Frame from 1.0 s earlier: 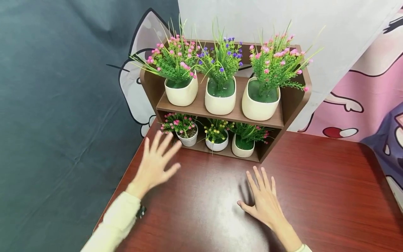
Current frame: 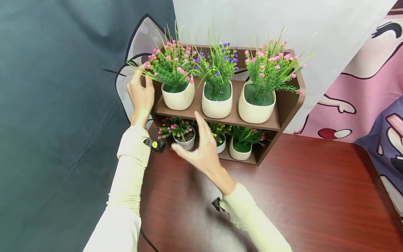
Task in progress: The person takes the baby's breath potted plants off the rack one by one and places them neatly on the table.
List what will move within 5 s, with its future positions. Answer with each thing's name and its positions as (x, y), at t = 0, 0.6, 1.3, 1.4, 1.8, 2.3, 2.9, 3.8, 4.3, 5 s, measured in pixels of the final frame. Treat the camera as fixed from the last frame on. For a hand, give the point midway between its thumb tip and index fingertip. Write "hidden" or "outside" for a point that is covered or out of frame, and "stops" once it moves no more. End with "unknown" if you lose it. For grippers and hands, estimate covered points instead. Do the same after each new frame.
pink-flowered plant in small cream pot: (176, 83) (175, 82) (169, 97) (170, 106) (194, 160) (270, 186) (287, 169) (277, 154) stops
right hand: (184, 127) (181, 85) (173, 106) (172, 113) (196, 163) (268, 199) (287, 178) unknown

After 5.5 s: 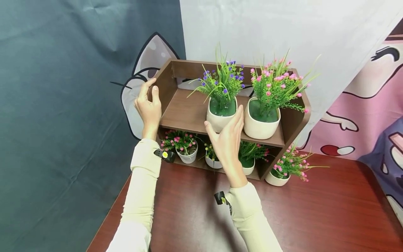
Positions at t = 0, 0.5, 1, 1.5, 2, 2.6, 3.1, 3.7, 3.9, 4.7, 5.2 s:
purple-flowered plant in cream pot: (222, 102) (223, 102) (223, 101) (223, 102) (223, 101) (224, 102) (223, 103) (219, 112) (218, 116) (215, 177) (244, 204)
right hand: (224, 113) (224, 112) (224, 112) (224, 112) (224, 113) (225, 114) (223, 115) (223, 126) (221, 130) (218, 181) (246, 212)

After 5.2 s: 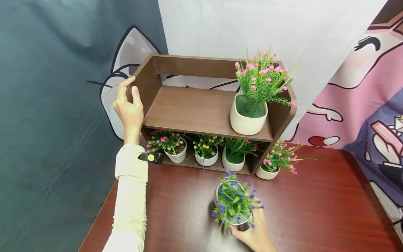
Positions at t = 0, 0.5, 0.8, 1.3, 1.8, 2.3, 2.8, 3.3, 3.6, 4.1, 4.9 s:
purple-flowered plant in cream pot: (234, 203) (281, 203) (295, 201) (302, 195) (309, 185) (307, 178) (308, 180) (304, 172) (303, 171) (300, 169) (298, 169)
right hand: (237, 212) (278, 214) (294, 214) (301, 209) (309, 199) (307, 189) (305, 185) (301, 178) (299, 178) (297, 176) (297, 175)

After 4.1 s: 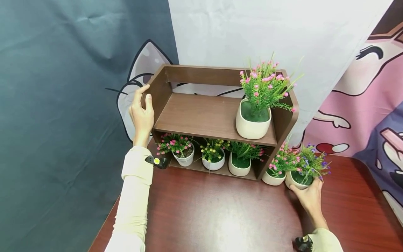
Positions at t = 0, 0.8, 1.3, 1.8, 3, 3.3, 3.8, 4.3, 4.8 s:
right hand: (303, 181) (304, 180) (314, 184) (329, 202) (262, 148) (261, 139) (257, 120) stops

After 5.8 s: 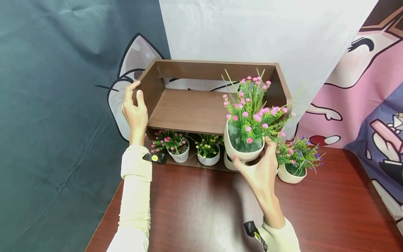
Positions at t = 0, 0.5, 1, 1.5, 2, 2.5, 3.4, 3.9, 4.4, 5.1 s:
pink-flowered plant in large cream pot: (247, 130) (268, 155) (272, 177) (268, 189) (277, 193) (290, 197) (335, 198) (337, 186) (332, 174) (325, 168)
right hand: (249, 148) (264, 168) (266, 190) (268, 200) (277, 207) (291, 212) (334, 211) (338, 199) (333, 187) (325, 179)

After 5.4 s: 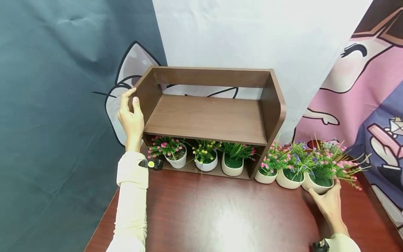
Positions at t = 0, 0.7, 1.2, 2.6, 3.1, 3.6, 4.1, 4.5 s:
deep pink-flowered plant in cream pot: (234, 159) (234, 159) (234, 159) (233, 159) (233, 164) (234, 171) (233, 177) (233, 179)
right hand: (326, 184) (282, 201) (243, 183) (234, 164) (234, 170) (236, 179) (235, 185) (236, 188)

